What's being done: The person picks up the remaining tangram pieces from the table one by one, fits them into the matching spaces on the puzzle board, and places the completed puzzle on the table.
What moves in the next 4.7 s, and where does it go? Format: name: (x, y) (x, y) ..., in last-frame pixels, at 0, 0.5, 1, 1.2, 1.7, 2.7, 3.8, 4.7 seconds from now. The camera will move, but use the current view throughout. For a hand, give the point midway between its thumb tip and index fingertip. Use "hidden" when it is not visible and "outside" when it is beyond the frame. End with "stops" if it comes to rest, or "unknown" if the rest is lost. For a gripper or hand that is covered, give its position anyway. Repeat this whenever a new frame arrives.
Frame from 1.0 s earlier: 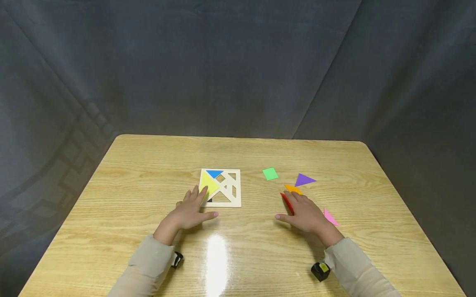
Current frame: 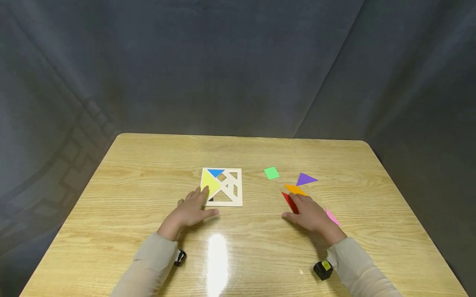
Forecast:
large red triangle tangram piece: (292, 203) (292, 203) (292, 203) (292, 203) (292, 203) (299, 205) (301, 205) (301, 215)
right hand: (290, 205) (295, 205) (299, 210) (300, 210) (299, 210) (309, 214) (304, 210) (300, 207)

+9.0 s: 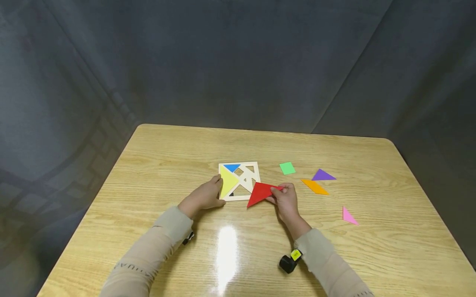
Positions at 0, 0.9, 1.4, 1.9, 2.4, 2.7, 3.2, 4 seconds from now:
large red triangle tangram piece: (261, 192) (254, 190) (250, 190) (249, 189) (247, 189) (245, 189) (243, 190) hidden
right hand: (278, 188) (269, 188) (265, 188) (261, 187) (259, 187) (257, 187) (255, 189) unknown

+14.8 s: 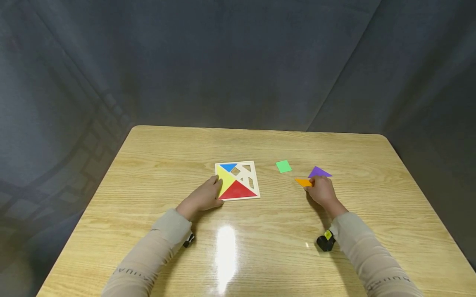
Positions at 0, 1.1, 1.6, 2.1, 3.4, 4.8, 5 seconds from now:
orange parallelogram tangram piece: (306, 182) (303, 184) (304, 184) (301, 187) (288, 187) (275, 185) (273, 185)
right hand: (313, 187) (309, 186) (308, 185) (306, 184) (292, 182) (278, 179) (277, 179)

